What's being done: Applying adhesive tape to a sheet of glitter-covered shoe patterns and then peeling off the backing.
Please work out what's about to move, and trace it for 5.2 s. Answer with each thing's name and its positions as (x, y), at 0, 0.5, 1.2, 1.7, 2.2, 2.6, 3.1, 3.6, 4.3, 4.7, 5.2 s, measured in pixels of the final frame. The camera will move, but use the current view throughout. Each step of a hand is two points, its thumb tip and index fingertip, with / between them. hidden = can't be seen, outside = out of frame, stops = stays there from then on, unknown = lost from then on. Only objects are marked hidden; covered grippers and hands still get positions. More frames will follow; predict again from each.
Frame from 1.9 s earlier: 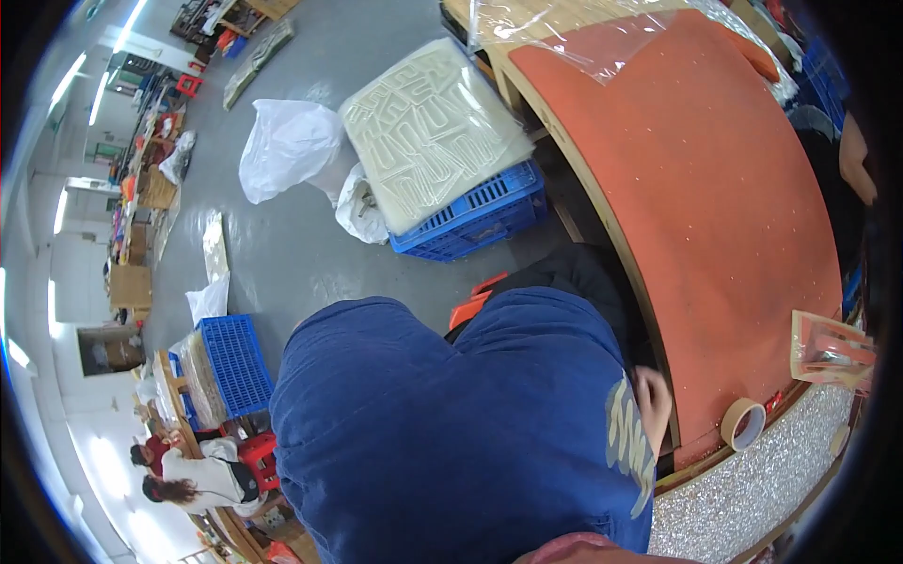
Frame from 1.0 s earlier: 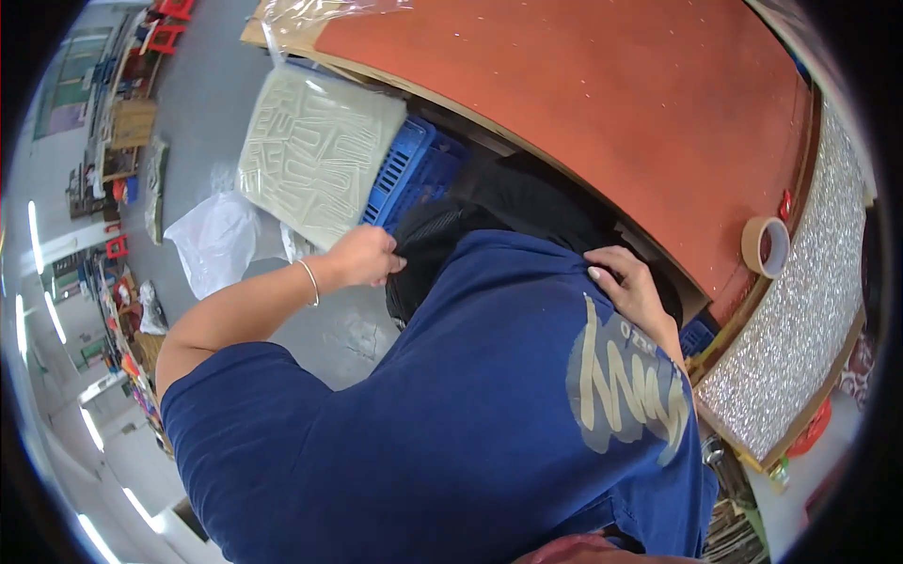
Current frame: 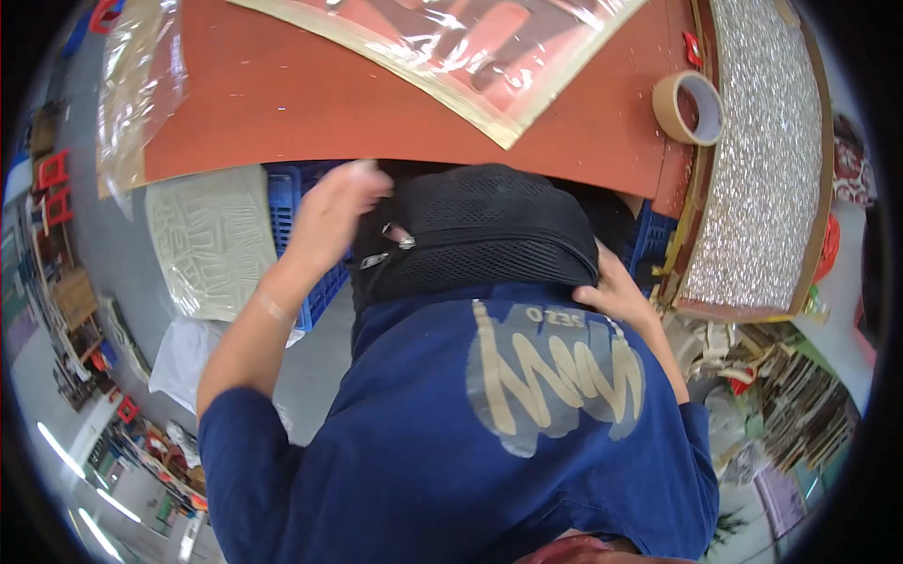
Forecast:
left hand: (378, 189)/(390, 198) (269, 268)/(315, 257) (235, 286)/(276, 278) (408, 180)/(447, 165) (438, 228)/(423, 203) (432, 205)/(412, 200) (432, 200)/(415, 201) (428, 201)/(405, 201) (404, 199)/(384, 203) (338, 277)/(338, 286) (335, 291)/(337, 286)
right hand: (576, 292)/(568, 232) (541, 309)/(497, 215) (535, 332)/(495, 225) (367, 227)/(387, 216) unknown

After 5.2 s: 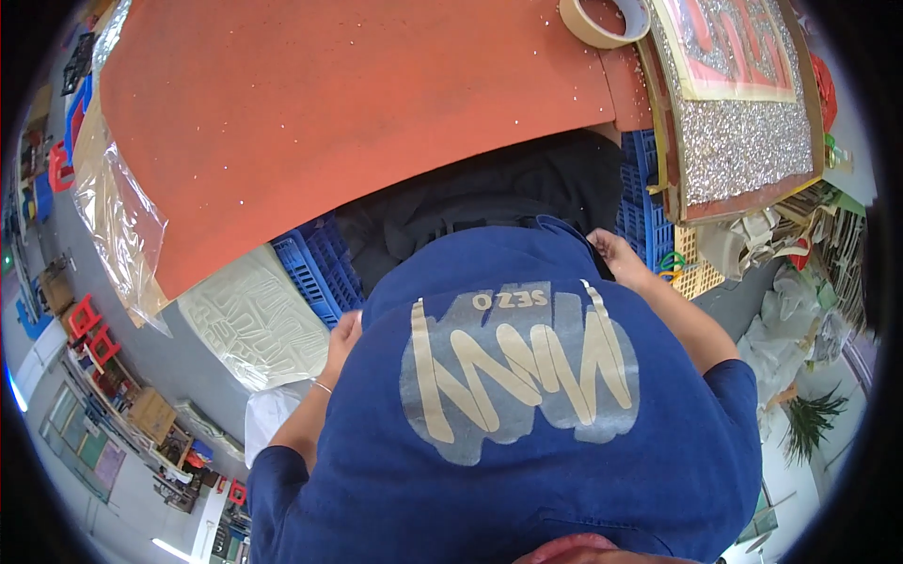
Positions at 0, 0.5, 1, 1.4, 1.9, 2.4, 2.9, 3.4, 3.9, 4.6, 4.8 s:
left hand: (372, 327)/(372, 321) (401, 264)/(386, 258) (360, 273)/(354, 305) (421, 236)/(421, 244) (455, 208)/(461, 215) (395, 198)/(403, 212) (376, 219)/(375, 229) outside outside outside outside
right hand: (585, 258)/(585, 252) (579, 241)/(573, 230) (595, 266)/(602, 288) (567, 214)/(570, 227) (544, 214)/(542, 215) (583, 216)/(587, 233) (685, 17)/outside outside (716, 0)/outside (720, 19)/(727, 33) (721, 18)/(728, 32)

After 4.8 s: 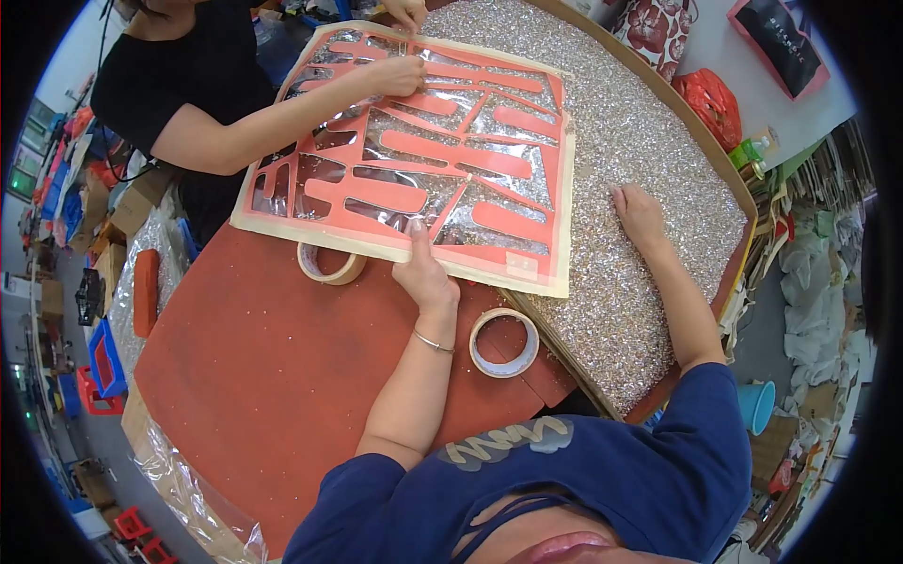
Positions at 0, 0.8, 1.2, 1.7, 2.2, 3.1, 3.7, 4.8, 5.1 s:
left hand: (415, 225)/(415, 216) (467, 233)/(432, 210) (466, 232)/(436, 212) (471, 231)/(439, 213) (452, 225)/(454, 222) (466, 226)/(455, 216) (616, 170)/(592, 196) (489, 100)/(455, 98) (487, 127)/(476, 120)
right hand: (614, 191)/(624, 198) (550, 160)/(555, 167) (499, 177)/(486, 159) (593, 212)/(596, 184) (607, 192)/(611, 208) (525, 239)/(517, 217) (577, 260)/(610, 191) (703, 198)/(694, 186) (696, 200)/(683, 187)

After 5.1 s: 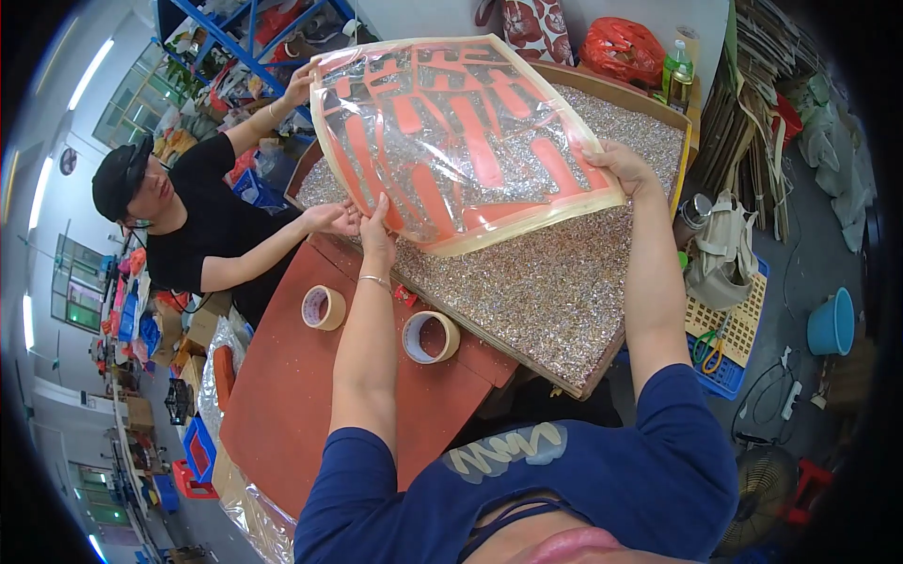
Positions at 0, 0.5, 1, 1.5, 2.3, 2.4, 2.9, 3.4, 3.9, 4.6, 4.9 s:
roll of beige masking tape: (430, 337) (430, 337) (430, 337) (430, 337) (548, 182) (562, 162) (587, 130) (543, 167) (543, 103) (482, 126) (489, 117)
left hand: (380, 195)/(383, 191) (432, 242)/(435, 240) (506, 282)/(514, 291) (542, 308)/(536, 285) (540, 285)/(497, 238) (542, 284)/(499, 236) (541, 289)/(498, 241) stops
right hand: (585, 152)/(574, 148) (604, 133)/(605, 127) (538, 173)/(544, 140) (469, 251)/(455, 230) (538, 207)/(548, 200) (549, 185)/(560, 180) (570, 155)/(579, 154) (536, 165)/(544, 166) (520, 115)/(535, 118) (473, 133)/(484, 127) (479, 125)/(493, 123)

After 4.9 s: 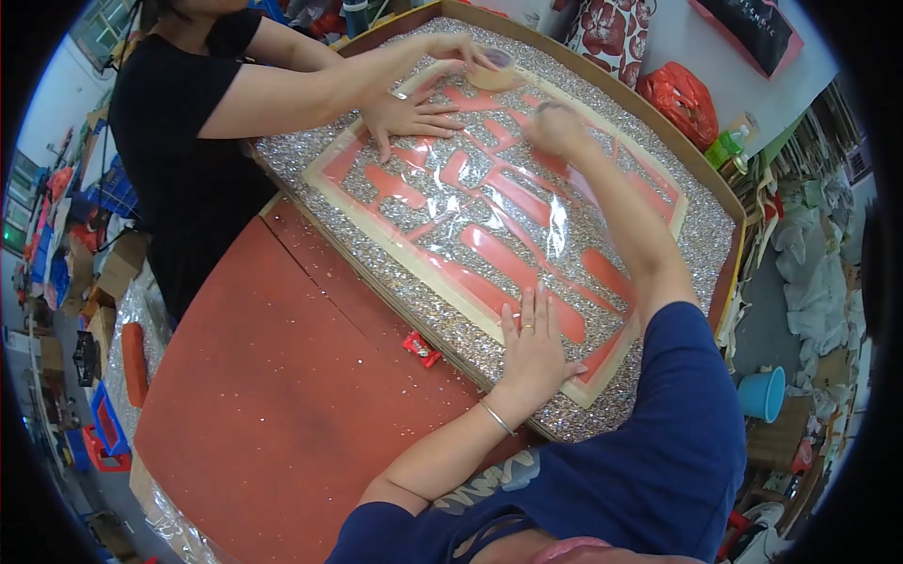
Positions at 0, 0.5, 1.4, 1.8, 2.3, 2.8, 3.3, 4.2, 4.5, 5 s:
roll of beige masking tape: (555, 118) (606, 126) (534, 172) (529, 137) (499, 162) (437, 188) (427, 200) (512, 235) (475, 223) (501, 243)
left hand: (580, 366)/(544, 297) (585, 369)/(552, 298) (584, 366)/(550, 296) (584, 367)/(555, 295) (584, 367)/(555, 294) (581, 365)/(553, 294) (581, 363)/(552, 293) (580, 355)/(562, 305) (587, 487)/(550, 477) (526, 449)/(502, 431)
right hand: (537, 122)/(550, 124) (577, 127)/(592, 127) (523, 190)/(542, 184) (508, 157)/(524, 157) (479, 186)/(499, 185) (420, 222)/(440, 214) (415, 238)/(431, 220) (496, 266)/(517, 250) (472, 245)/(494, 239) (466, 245)/(488, 242)

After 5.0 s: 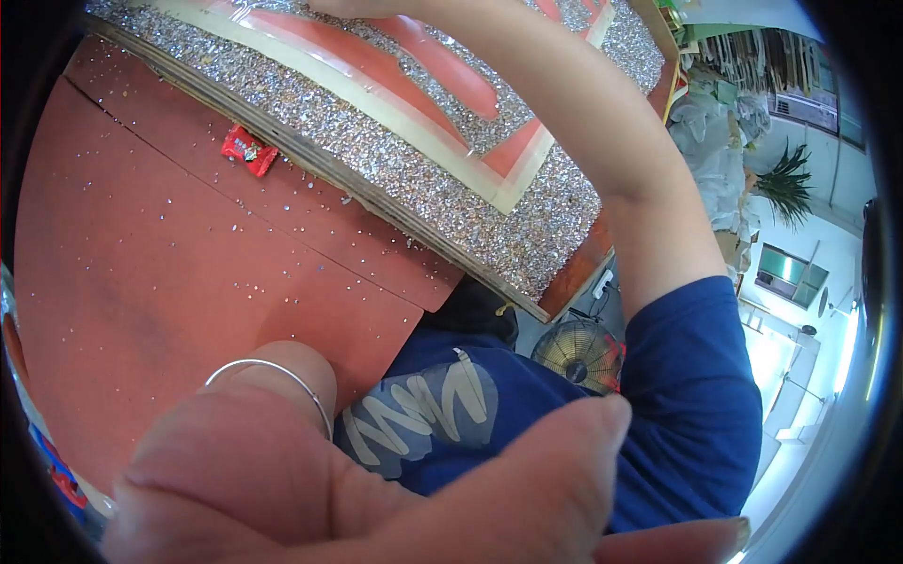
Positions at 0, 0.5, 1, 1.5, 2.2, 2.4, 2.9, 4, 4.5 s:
roll of beige masking tape: outside (423, 11) (460, 39) (495, 125) (545, 53) (568, 3) outside outside outside
left hand: (483, 285)/(433, 247) (405, 156)/(379, 113) (346, 58)/(342, 31) (417, 76)/(343, 6) (419, 84)/(345, 14) (422, 84)/(353, 15) (463, 136)/(483, 99) unknown
right hand: outside outside (430, 72)/(437, 51) (465, 156)/(484, 140) (505, 62)/(519, 67) (525, 3)/(540, 19) outside outside outside

